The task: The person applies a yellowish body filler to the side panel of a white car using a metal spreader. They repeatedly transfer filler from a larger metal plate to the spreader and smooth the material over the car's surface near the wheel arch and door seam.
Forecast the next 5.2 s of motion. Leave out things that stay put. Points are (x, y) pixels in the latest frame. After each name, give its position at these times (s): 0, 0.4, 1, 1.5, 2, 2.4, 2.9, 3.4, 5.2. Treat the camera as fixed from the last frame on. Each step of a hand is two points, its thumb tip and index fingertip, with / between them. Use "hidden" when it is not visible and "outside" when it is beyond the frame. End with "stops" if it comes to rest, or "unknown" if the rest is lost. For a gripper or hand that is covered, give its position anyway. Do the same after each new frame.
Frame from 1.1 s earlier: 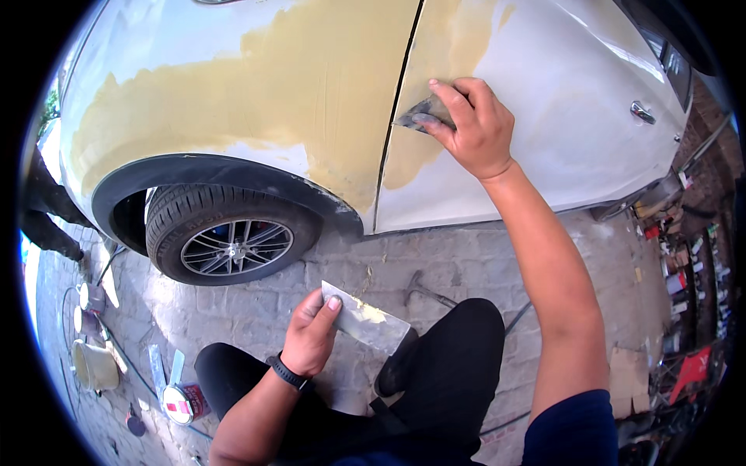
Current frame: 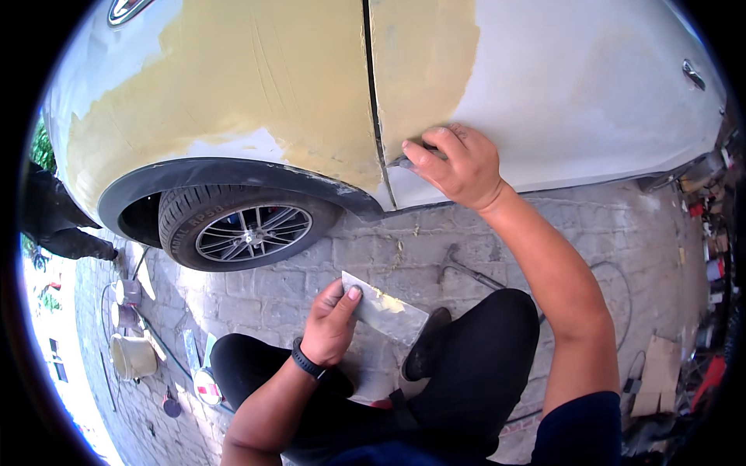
metal plate with yellow filler: (386, 309) (387, 308) (386, 309) (387, 310) (386, 309) (384, 311) (383, 314) (385, 316) (344, 296)
stained metal spreader: (417, 156) (414, 150) (411, 162) (411, 157) (410, 189) (409, 179) (414, 192) (419, 195) (409, 281)
left hand: (354, 290)/(367, 286) (354, 289)/(367, 285) (354, 290)/(368, 287) (354, 291)/(369, 287) (352, 290)/(367, 285) (349, 292)/(366, 285) (346, 295)/(364, 287) (350, 296)/(368, 289) (305, 280)/(319, 270)
right hand: (420, 155)/(411, 147) (422, 156)/(425, 132) (420, 168)/(420, 150) (415, 167)/(428, 154) (413, 193)/(422, 183) (408, 185)/(421, 184) (403, 181)/(416, 179) (409, 182)/(420, 177) (415, 269)/(418, 275)

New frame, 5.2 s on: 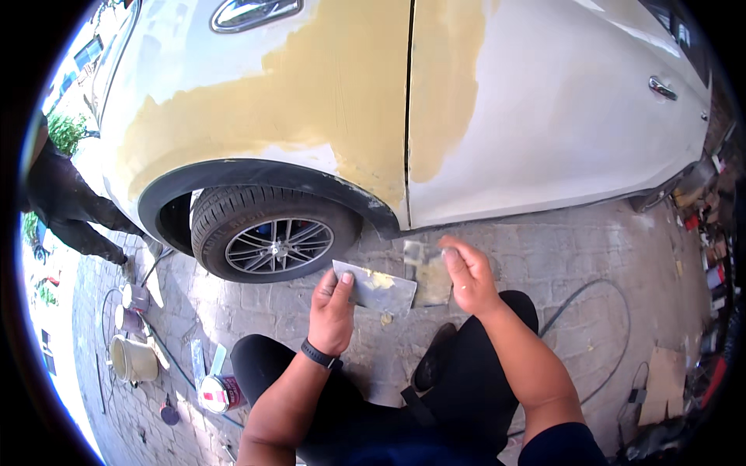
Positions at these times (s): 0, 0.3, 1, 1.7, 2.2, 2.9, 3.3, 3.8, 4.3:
metal plate with yellow filler: (375, 288) (347, 273) (385, 281) (387, 284) (386, 284) (385, 286) (386, 286) (395, 299) (382, 282)
stained metal spreader: (430, 273) (451, 254) outside outside (474, 2) (473, 6) (471, 28) (431, 217) outside
left hand: (343, 273)/(354, 266) (319, 262)/(334, 255) (357, 267)/(367, 261) (359, 268)/(372, 262) (358, 269)/(369, 264) (357, 269)/(368, 263) (357, 270)/(368, 264) (360, 277)/(375, 271) (351, 266)/(362, 257)
right hand: (436, 262)/(437, 270) (465, 227)/(454, 235) outside outside outside outside (470, 2)/(487, 6) (448, 209)/(484, 213) outside

